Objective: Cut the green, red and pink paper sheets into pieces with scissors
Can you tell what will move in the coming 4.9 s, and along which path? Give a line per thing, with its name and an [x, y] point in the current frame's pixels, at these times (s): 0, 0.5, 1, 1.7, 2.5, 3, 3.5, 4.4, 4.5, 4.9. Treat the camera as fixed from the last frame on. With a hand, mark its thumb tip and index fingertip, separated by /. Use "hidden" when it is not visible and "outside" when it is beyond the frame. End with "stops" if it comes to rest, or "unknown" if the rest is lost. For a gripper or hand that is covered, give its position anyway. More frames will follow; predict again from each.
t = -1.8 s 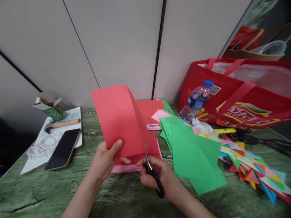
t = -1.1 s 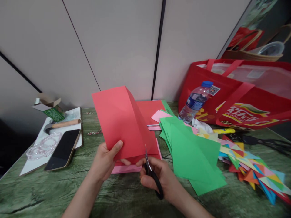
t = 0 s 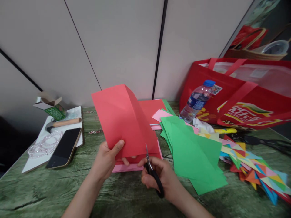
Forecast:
creased red paper sheet: [126, 122] [125, 122] [128, 124] [129, 124] [129, 125] [130, 125] [136, 127] stops
left hand: [127, 142]/[128, 147] [128, 142]/[130, 148] [130, 144]/[131, 148] [129, 144]/[130, 150] [129, 144]/[130, 150] [129, 144]/[129, 152] [131, 146]/[130, 161] [132, 147]/[131, 163] stops
right hand: [140, 180]/[139, 169] [139, 181]/[139, 170] [141, 179]/[140, 167] [141, 179]/[143, 170] [140, 179]/[141, 167] [141, 178]/[141, 168] [142, 179]/[143, 167] [144, 176]/[145, 166] [143, 175]/[145, 166] [141, 175]/[145, 167]

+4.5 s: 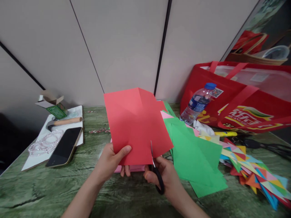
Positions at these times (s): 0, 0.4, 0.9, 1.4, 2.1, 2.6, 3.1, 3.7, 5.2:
creased red paper sheet: [137, 127] [137, 127] [137, 127] [144, 128] [145, 130] [144, 129] [144, 129] [143, 129] [125, 166]
black-handled scissors: [154, 167] [154, 167] [154, 167] [157, 166] [157, 165] [158, 165] [158, 164] [158, 164] [174, 152]
left hand: [133, 147]/[131, 163] [133, 148]/[131, 164] [133, 148]/[130, 164] [136, 150]/[133, 166] [136, 151]/[136, 161] [137, 151]/[136, 161] [137, 152]/[135, 166] [137, 152]/[134, 169] unknown
right hand: [144, 176]/[145, 167] [142, 175]/[146, 168] [142, 173]/[146, 168] [146, 174]/[146, 160] [141, 172]/[144, 158] [141, 173]/[147, 161] [141, 172]/[148, 163] [141, 170]/[153, 170] [166, 158]/[159, 145]

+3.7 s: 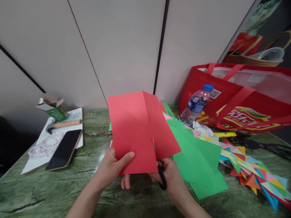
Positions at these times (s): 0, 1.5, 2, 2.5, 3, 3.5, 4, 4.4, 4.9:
creased red paper sheet: [143, 131] [125, 168] [137, 136] [127, 125] [118, 129] [124, 131] stops
black-handled scissors: [158, 166] [173, 154] [171, 154] [161, 159] [142, 178] [146, 175] stops
right hand: [141, 172]/[153, 172] [165, 160]/[158, 147] [161, 150]/[164, 144] [157, 154]/[153, 150] [136, 196]/[132, 180] [139, 186]/[134, 175] [139, 189]/[135, 174] [138, 191]/[136, 174] [137, 193]/[141, 176]

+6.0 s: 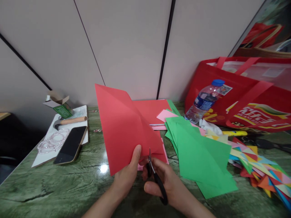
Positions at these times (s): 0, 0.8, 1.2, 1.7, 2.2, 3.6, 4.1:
left hand: [135, 145]/[130, 141] [136, 146]/[131, 143] [134, 146]/[132, 142] [136, 146]/[135, 146] [135, 146]/[131, 143] [139, 150]/[134, 142] [140, 149]/[137, 143]
right hand: [144, 191]/[144, 171] [144, 185]/[143, 170] [143, 183]/[142, 169] [142, 186]/[143, 172] [141, 182]/[144, 172] [143, 177]/[145, 168] [143, 177]/[145, 168]

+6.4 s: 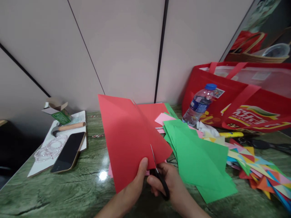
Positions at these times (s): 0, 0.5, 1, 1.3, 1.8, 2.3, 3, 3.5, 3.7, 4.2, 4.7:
creased red paper sheet: hidden [145, 137] [136, 136] [112, 137] [139, 147] [142, 146] [135, 135] [141, 137] [144, 139] stops
black-handled scissors: [157, 172] [164, 171] [154, 170] [175, 173] [176, 154] [178, 150] [157, 175] [156, 174] [158, 172] stops
right hand: [143, 180]/[149, 175] [145, 169]/[155, 169] [143, 181]/[149, 175] [175, 182]/[166, 173] [161, 156]/[161, 145] [164, 150]/[166, 144] [156, 194]/[141, 164] [149, 190]/[141, 169] [147, 186]/[143, 168] [145, 182]/[144, 166] [146, 185]/[148, 169]

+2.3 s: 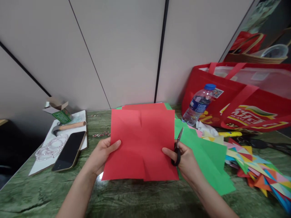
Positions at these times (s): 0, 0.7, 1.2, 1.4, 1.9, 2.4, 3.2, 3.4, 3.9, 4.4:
creased red paper sheet: [142, 145] [135, 134] [141, 136] [144, 138] [146, 139] [146, 140] [146, 140] [146, 140] [149, 141] [149, 142]
black-handled scissors: [177, 149] [156, 173] [155, 172] [158, 170] [159, 170] [159, 170] [161, 171] [161, 171] [161, 165] [161, 163]
left hand: [124, 143]/[126, 138] [119, 137]/[119, 131] [125, 141]/[125, 135] [129, 142]/[129, 139] [130, 143]/[131, 141] [129, 144]/[130, 141] [129, 144]/[129, 140] [129, 144]/[130, 140] [131, 148]/[132, 147] [131, 148]/[133, 147]
right hand: [163, 149]/[166, 143] [156, 191]/[141, 162] [149, 187]/[141, 167] [147, 183]/[143, 166] [145, 179]/[144, 165] [146, 182]/[148, 167] [146, 181]/[148, 171] [146, 174]/[146, 171] [147, 172]/[148, 161] [149, 166]/[150, 164]

